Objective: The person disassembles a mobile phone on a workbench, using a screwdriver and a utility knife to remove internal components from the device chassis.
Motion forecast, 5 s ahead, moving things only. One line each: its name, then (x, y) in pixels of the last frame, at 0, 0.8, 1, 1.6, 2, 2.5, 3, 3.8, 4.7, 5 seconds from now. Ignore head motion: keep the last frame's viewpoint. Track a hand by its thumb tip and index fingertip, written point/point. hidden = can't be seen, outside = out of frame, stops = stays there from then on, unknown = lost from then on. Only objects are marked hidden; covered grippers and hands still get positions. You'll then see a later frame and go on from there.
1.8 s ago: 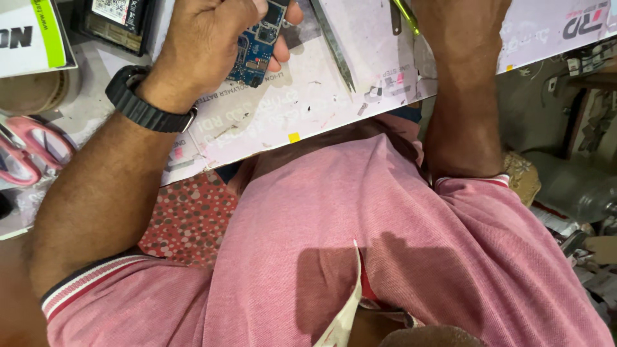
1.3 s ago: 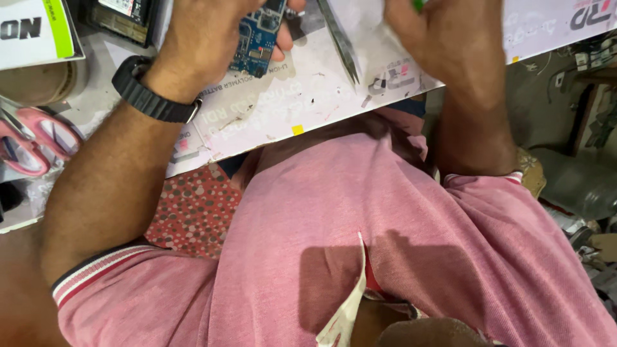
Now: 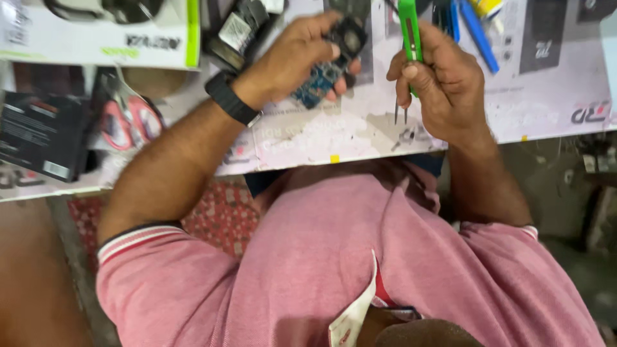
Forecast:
blue phone circuit board: (331, 63) (331, 58) (330, 54) (337, 51) stops
green utility knife: (412, 40) (442, 54) (423, 52) (409, 50) (409, 45) (404, 45) (411, 41) (415, 38) (416, 27) (416, 31)
left hand: (335, 49)/(359, 30) (333, 43)/(356, 48) (333, 42)/(353, 49) (345, 53)/(364, 37) (346, 50)/(362, 32) (344, 53)/(359, 39) (344, 52)/(359, 40) (344, 52)/(360, 42) (344, 51)/(361, 34) (344, 52)/(362, 35)
right hand: (410, 67)/(413, 20) (416, 39)/(413, 21) (398, 42)/(389, 18) (389, 34)/(381, 19) (387, 31)/(378, 14) (380, 31)/(372, 13) (384, 25)/(375, 15) (392, 26)/(379, 18) (392, 21)/(382, 24) (394, 24)/(385, 26)

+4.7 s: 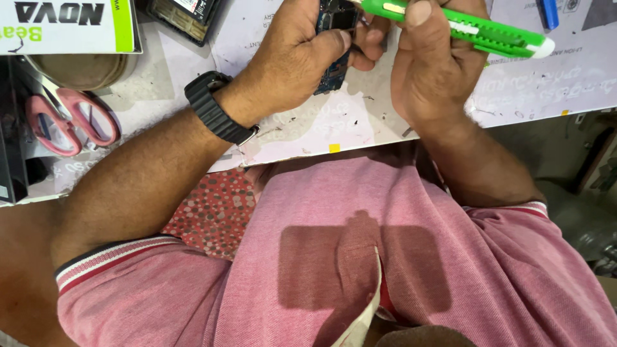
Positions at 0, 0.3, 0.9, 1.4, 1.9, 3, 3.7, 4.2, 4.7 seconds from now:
blue phone circuit board: (335, 37) (336, 37) (334, 37) (335, 38) (336, 36) (332, 46) (333, 46) (328, 47) (328, 47)
green utility knife: (453, 24) (452, 28) (451, 28) (451, 34) (449, 41) (436, 51) (456, 50) (444, 67) (431, 74)
left hand: (344, 34)/(369, 14) (344, 36)/(371, 15) (343, 37)/(367, 16) (342, 37)/(369, 17) (344, 37)/(367, 29) (349, 31)/(371, 25) outside/(367, 28) outside/(368, 20) outside/(363, 27)
right hand: (421, 14)/(404, 11) (422, 17)/(407, 13) (422, 15)/(408, 12) (421, 20)/(403, 6) (417, 29)/(402, 12) (399, 36)/(391, 15) (426, 35)/(409, 11) (408, 47)/(409, 24) (397, 46)/(397, 27)

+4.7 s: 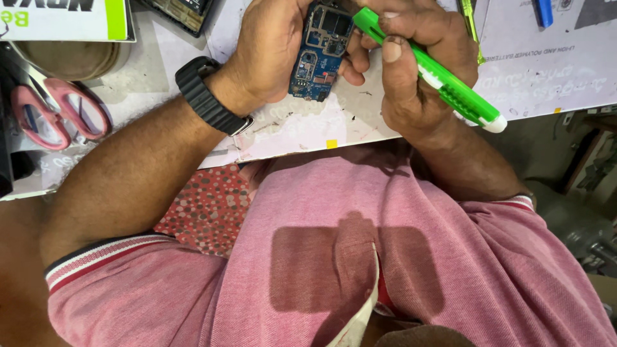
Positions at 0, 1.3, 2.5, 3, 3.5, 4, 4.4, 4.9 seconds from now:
blue phone circuit board: (325, 43) (327, 41) (329, 26) (329, 24) (329, 28) (332, 30) (328, 37) (330, 40)
green utility knife: (428, 69) (421, 65) (411, 67) (417, 84) (424, 83) (461, 34) (426, 67) (442, 26)
left hand: outside/(360, 23) (329, 12)/(359, 21) (332, 11)/outside (332, 10)/outside (334, 12)/outside (336, 0)/(364, 15) (334, 7)/(359, 26) (334, 10)/(358, 34)
right hand: (394, 41)/(394, 22) (387, 37)/(385, 18) (387, 40)/(392, 25) (364, 53)/(374, 28) (395, 59)/(388, 28) (442, 16)/outside (405, 42)/(393, 16) (431, 1)/(400, 11)

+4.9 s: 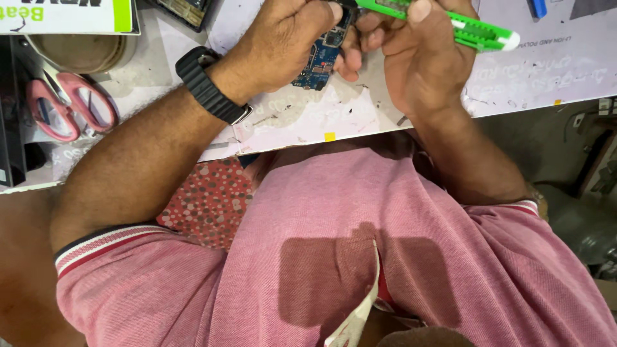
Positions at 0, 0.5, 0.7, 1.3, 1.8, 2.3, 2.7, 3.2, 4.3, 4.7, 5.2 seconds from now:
green utility knife: (436, 19) (420, 53) (416, 55) (427, 38) (429, 32) (434, 23) (412, 57) (430, 30) (432, 12) stops
right hand: outside/(396, 6) (405, 37)/(394, 4) (400, 40)/(390, 7) (414, 16)/(396, 11) (421, 9)/(396, 7) (424, 1)/(400, 18) (393, 39)/(384, 11) (418, 8)/(395, 3) outside/(392, 16) outside/(388, 16) outside/(394, 11)

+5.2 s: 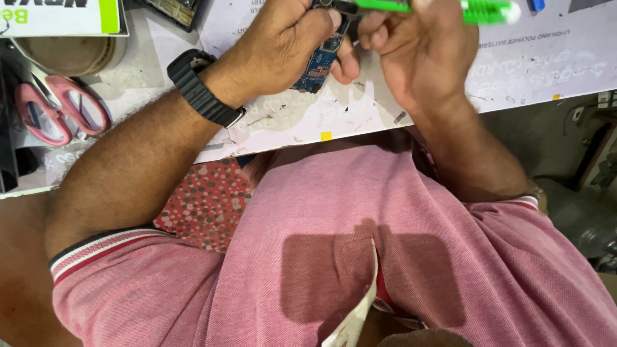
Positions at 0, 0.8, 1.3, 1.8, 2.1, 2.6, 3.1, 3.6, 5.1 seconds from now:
green utility knife: (434, 7) (431, 50) (447, 55) (419, 83) (416, 80) (438, 44) (435, 25) (437, 46) (446, 39)
left hand: (333, 14)/(354, 24) (334, 25)/(358, 28) (336, 28)/(366, 24) (340, 29)/(378, 21) (338, 29)/(373, 17) (336, 27)/(364, 29) (339, 29)/(368, 37) (340, 34)/(369, 30) (330, 55)/(362, 50)
right hand: outside/(393, 7) (399, 46)/(388, 14) (424, 55)/(414, 23) (397, 73)/(402, 43) (392, 68)/(395, 41) (420, 36)/(409, 14) (430, 10)/(403, 9) (420, 43)/(405, 20) (427, 28)/(417, 8)

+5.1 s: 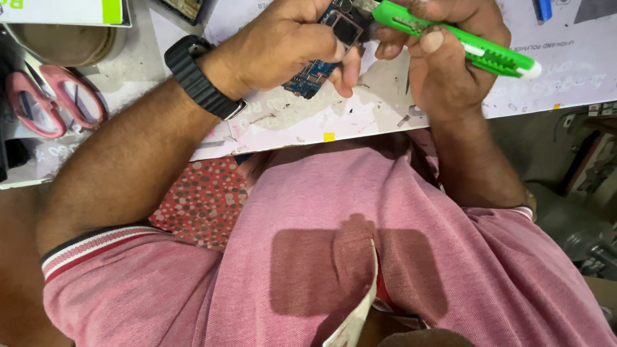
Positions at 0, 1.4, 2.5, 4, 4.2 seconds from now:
green utility knife: (453, 40) (454, 23) (439, 59) (446, 19) (443, 17)
left hand: (334, 52)/(366, 48) (338, 41)/(374, 36) (339, 33)/(376, 28) (340, 28)/(369, 27) (338, 29)/(369, 26)
right hand: (434, 27)/(425, 6) (448, 10)/(421, 3) (425, 37)/(415, 15) (447, 1)/(410, 15) outside/(406, 14)

